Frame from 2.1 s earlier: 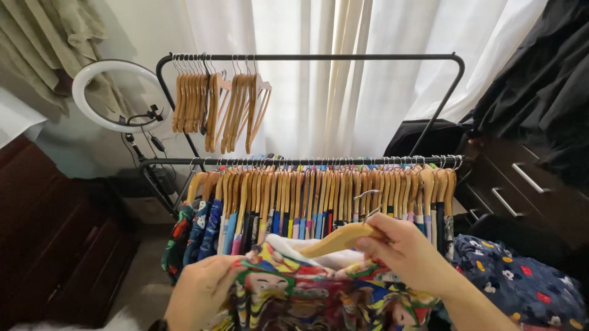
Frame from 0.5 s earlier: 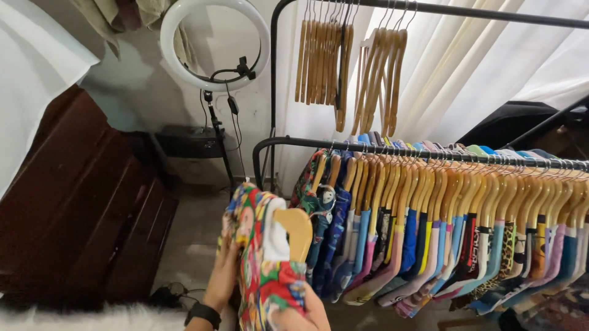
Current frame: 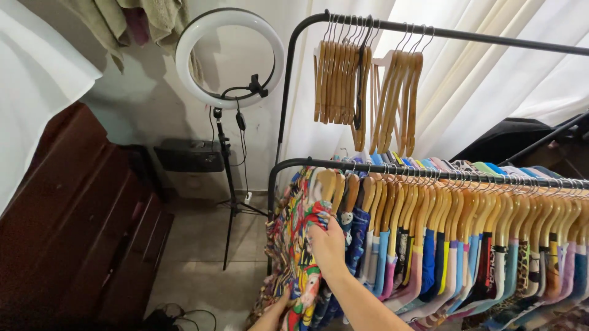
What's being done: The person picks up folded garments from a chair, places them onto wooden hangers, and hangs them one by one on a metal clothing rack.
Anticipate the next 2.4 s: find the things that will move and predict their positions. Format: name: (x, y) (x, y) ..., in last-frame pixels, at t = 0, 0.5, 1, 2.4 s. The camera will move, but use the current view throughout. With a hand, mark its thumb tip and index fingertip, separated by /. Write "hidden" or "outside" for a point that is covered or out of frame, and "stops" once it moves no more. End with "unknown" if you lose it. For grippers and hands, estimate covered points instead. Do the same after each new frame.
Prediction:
multicolored cartoon-print hoodie: (296, 253) (309, 246) (311, 248) hidden
wooden hanger: (326, 184) (343, 187) (329, 191) hidden
left hand: (288, 295)/(300, 296) (282, 229)/(277, 216) (280, 211)/(260, 192) outside
right hand: (311, 230)/(311, 222) (331, 232)/(334, 224) (323, 244)/(342, 224) outside

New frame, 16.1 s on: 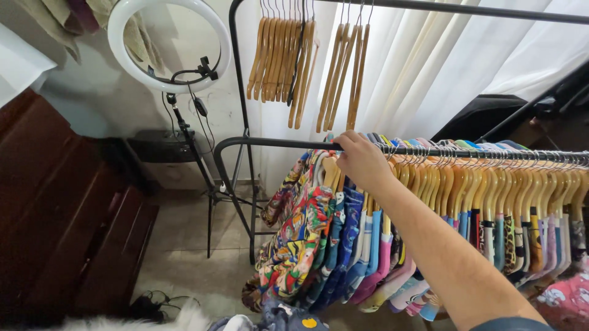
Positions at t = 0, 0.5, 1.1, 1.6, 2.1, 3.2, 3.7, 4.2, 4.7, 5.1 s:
navy Mickey Mouse hoodie: hidden hidden (264, 279) (370, 317) outside outside (487, 186) (447, 203) (452, 193) (464, 188)
wooden hanger: (359, 74) (359, 74) (388, 51) outside outside outside outside outside outside outside
right hand: (343, 155)/(336, 142) (337, 139)/(346, 123) (367, 89)/(364, 98) (539, 170)/(510, 167) outside/(561, 289) outside outside outside/(588, 156) outside (539, 120)/(532, 112)

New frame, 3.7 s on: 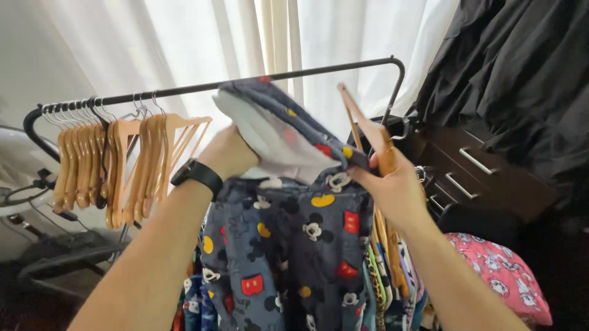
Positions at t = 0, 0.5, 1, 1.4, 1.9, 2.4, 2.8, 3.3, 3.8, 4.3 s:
navy Mickey Mouse hoodie: (287, 230) (298, 244) (293, 235) (290, 231) (280, 233) (299, 221) (307, 229) (299, 230) (284, 215) (301, 196)
wooden hanger: (381, 152) (350, 148) (302, 101) (289, 129) (323, 179) (334, 188) (327, 177) (336, 185) (327, 198) (363, 164)
left hand: (261, 149)/(259, 127) (266, 203)/(263, 171) (263, 193)/(251, 179) (256, 186)/(252, 176) (234, 189)/(238, 179) (261, 211)/(251, 193) (282, 222)/(284, 216) (261, 239)/(256, 235) (257, 214)/(261, 204) (242, 183)/(242, 173)
right hand: (355, 168)/(375, 167) (381, 171)/(378, 170) (339, 133)/(334, 124) (327, 152)/(321, 147) (356, 207)/(346, 200) (361, 212)/(353, 200) (353, 197)/(343, 191) (358, 208)/(350, 202) (349, 220)/(341, 213) (389, 184)/(381, 179)

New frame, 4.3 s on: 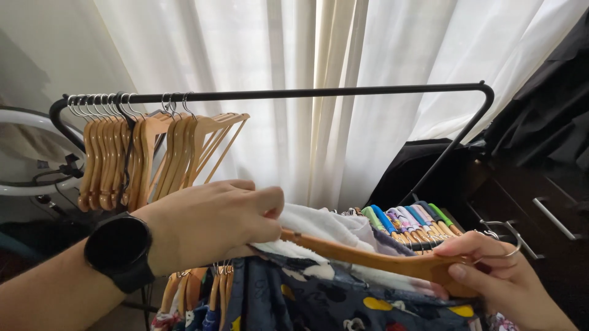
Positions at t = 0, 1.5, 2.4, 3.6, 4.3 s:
navy Mickey Mouse hoodie: (336, 294) outside outside outside outside
wooden hanger: (437, 269) (274, 268) outside outside outside
left hand: (259, 254)/(261, 241) (196, 319)/(184, 298) outside outside outside
right hand: (452, 265)/(442, 254) outside outside outside outside

